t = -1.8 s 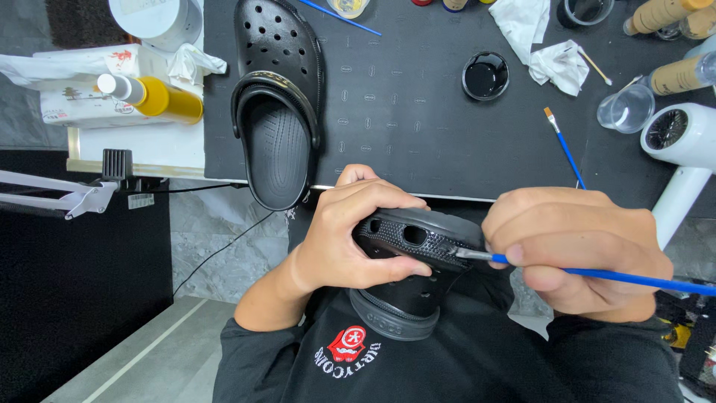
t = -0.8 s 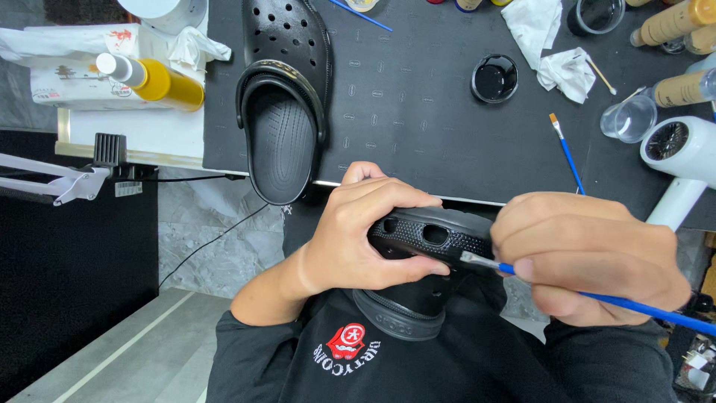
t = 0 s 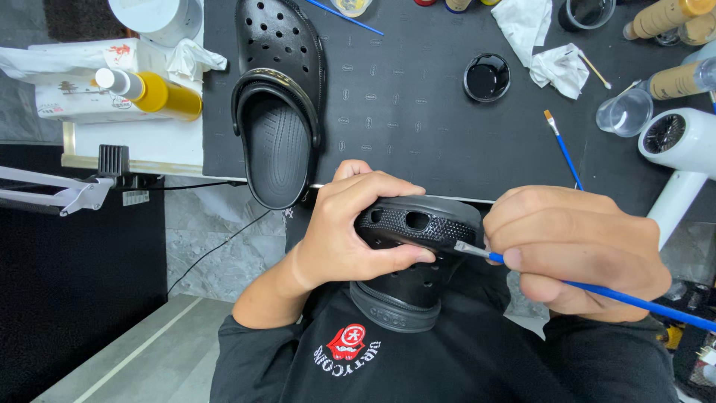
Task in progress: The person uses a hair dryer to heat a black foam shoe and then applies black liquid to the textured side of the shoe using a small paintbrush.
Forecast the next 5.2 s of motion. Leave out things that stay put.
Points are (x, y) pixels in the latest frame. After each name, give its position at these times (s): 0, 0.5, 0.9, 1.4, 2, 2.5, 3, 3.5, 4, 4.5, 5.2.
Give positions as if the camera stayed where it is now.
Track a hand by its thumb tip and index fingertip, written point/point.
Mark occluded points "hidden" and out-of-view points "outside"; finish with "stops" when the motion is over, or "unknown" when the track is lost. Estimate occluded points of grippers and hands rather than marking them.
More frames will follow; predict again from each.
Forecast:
black foam clog: (411, 262) (406, 259) (403, 249) (400, 243) (402, 242) (406, 247) (408, 250) stops
long blue paintbrush: (591, 287) (593, 278) (594, 248) (579, 246) (592, 259) (586, 286) (571, 296) (571, 307) (583, 306) (579, 311) (569, 301)
left hand: (425, 260)/(413, 197) (415, 250)/(403, 193) (411, 233)/(400, 180) (404, 223)/(395, 173) (405, 228)/(395, 174) (411, 236)/(399, 178) (415, 243)/(403, 182) (415, 245)/(403, 183) (419, 249)/(405, 187) (421, 250)/(404, 188) (427, 248)/(408, 189)
right hand: (528, 292)/(515, 256) (527, 280)/(510, 244) (543, 255)/(522, 223) (512, 239)/(499, 214) (540, 258)/(520, 229) (537, 282)/(522, 249) (522, 298)/(507, 253) (518, 300)/(512, 257) (517, 303)/(515, 258) (521, 299)/(513, 256) (494, 298)/(490, 251)

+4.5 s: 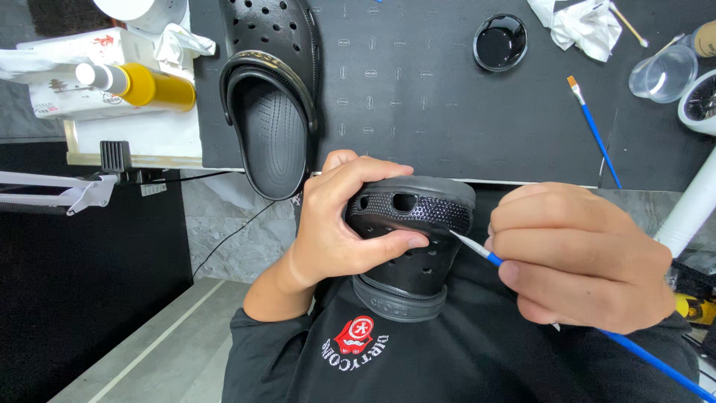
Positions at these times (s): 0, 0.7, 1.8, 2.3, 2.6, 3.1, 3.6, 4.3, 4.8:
long blue paintbrush: (587, 321) (574, 312) (586, 268) (590, 275) (605, 278) (602, 267) (600, 265) (602, 253) (588, 270)
left hand: (419, 242)/(398, 176) (424, 240)/(401, 177) (428, 243)/(400, 180) (404, 237)/(390, 175) (392, 244)/(386, 178) (384, 247)/(383, 181) (381, 246)/(382, 180) (381, 242)/(384, 175) (385, 250)/(391, 183)
right hand: (519, 306)/(514, 255) (488, 305)/(486, 251) (494, 264)/(493, 218) (518, 275)/(502, 240) (556, 290)/(534, 245) (537, 268)/(517, 234) (562, 275)/(529, 237) (560, 246)/(535, 215) (531, 275)/(504, 238)

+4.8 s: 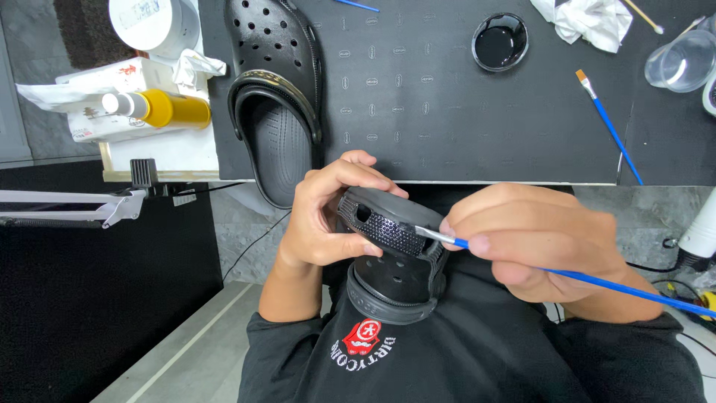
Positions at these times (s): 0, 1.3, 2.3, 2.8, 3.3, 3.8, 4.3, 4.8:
black foam clog: (394, 254) (398, 264) (399, 261) (395, 251) (397, 247) (395, 243) stops
long blue paintbrush: (562, 272) (584, 169) (589, 157) (579, 278) (565, 306) (549, 321) (526, 329) (520, 323)
left hand: (378, 253)/(381, 187) (388, 269)/(393, 197) (389, 262)/(395, 194) (384, 246)/(389, 182) (384, 243)/(389, 179) (383, 235)/(385, 174) stops
right hand: (502, 277)/(481, 240) (524, 197)/(489, 211) (503, 198)/(480, 209) (537, 285)/(507, 239) (492, 289)/(487, 254) (490, 304)/(486, 271) (476, 315)/(487, 273) (456, 288)/(474, 266)

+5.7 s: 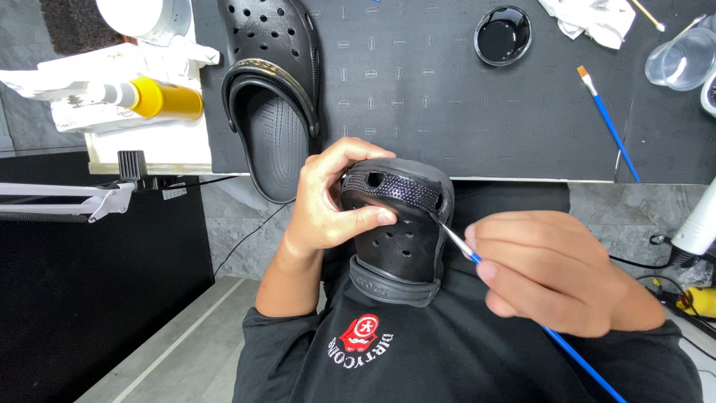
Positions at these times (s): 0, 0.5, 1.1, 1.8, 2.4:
long blue paintbrush: (529, 310) (526, 313) (531, 302) (574, 268) (636, 52)
left hand: (395, 216)/(385, 161) (399, 215)/(386, 162) (395, 204)/(382, 154) (378, 202)/(372, 148) (346, 232)/(360, 164)
right hand: (471, 298)/(486, 259) (471, 287)/(480, 253) (463, 261)/(476, 246) (507, 257)/(496, 229) (586, 22)/(572, 28)

